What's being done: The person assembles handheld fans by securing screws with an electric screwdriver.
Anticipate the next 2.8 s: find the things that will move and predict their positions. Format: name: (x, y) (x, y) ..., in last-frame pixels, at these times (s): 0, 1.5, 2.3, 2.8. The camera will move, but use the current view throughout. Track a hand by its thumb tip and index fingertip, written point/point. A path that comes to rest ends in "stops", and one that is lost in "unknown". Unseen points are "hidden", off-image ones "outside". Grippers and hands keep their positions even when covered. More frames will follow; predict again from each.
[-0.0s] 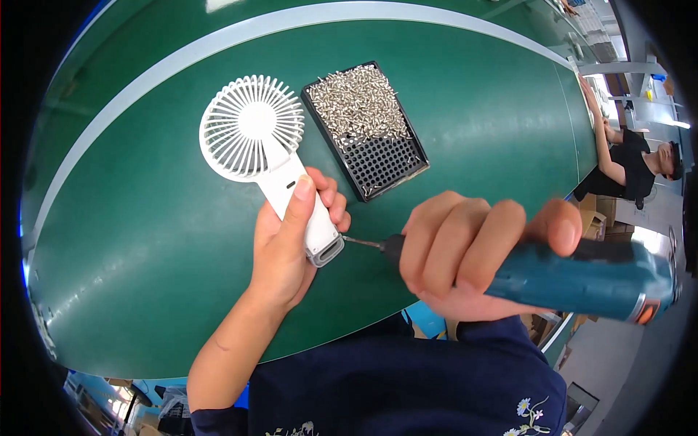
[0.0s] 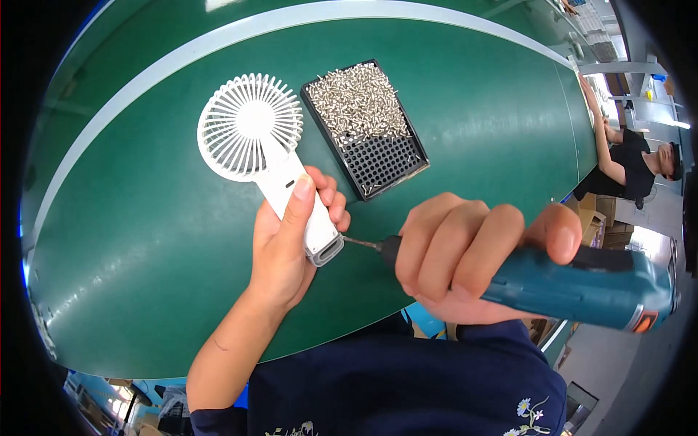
white handheld fan: (270, 162) (273, 163) (306, 175) (345, 183)
teal electric screwdriver: (531, 279) (539, 154) (536, 162) (537, 156)
left hand: (306, 174)/(327, 186) (321, 198)/(324, 204) (370, 240)/(354, 207) (374, 245)/(367, 222)
right hand: (564, 288)/(582, 248) (578, 204)/(514, 89) (591, 177)/(540, 82) (593, 161)/(515, 76)

